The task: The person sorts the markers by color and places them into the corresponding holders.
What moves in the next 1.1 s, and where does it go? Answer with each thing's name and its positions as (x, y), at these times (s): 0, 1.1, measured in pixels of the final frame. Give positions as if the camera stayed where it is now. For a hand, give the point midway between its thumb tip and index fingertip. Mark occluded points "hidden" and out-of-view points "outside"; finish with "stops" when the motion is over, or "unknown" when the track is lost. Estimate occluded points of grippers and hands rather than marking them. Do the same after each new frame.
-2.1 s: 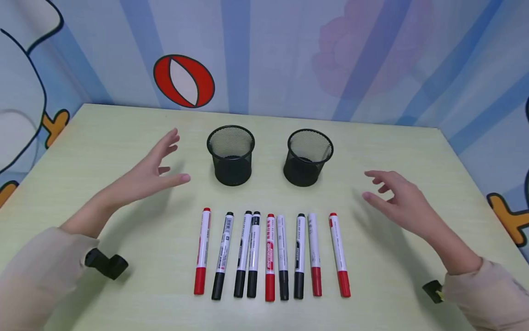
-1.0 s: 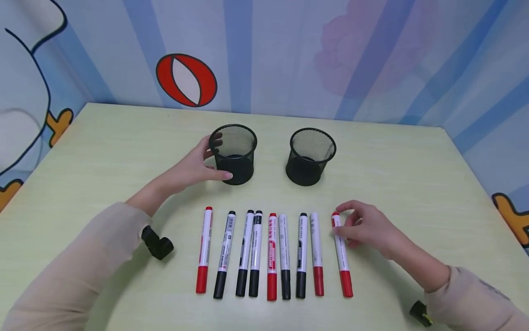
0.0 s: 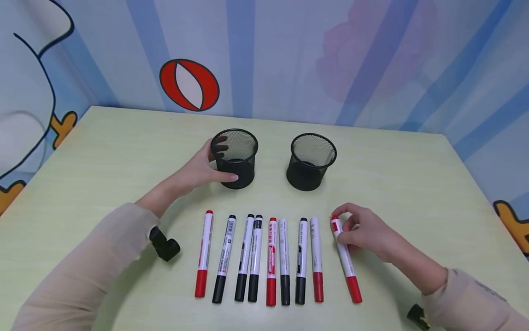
white marker with bright red cap and red end: (346, 259) (345, 215)
right hand: (327, 223) (330, 182)

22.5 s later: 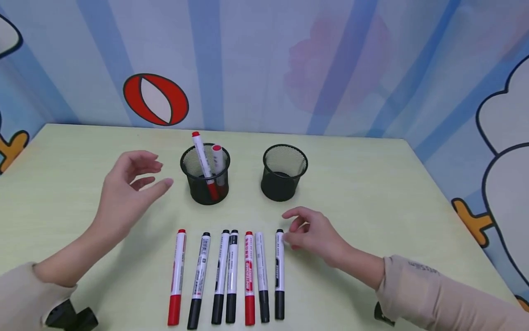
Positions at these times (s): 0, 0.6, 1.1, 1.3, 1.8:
left hand: (174, 168) (263, 189) (265, 170) (270, 171) (277, 170)
right hand: (280, 222) (278, 225) (276, 227) (276, 227) (273, 230)

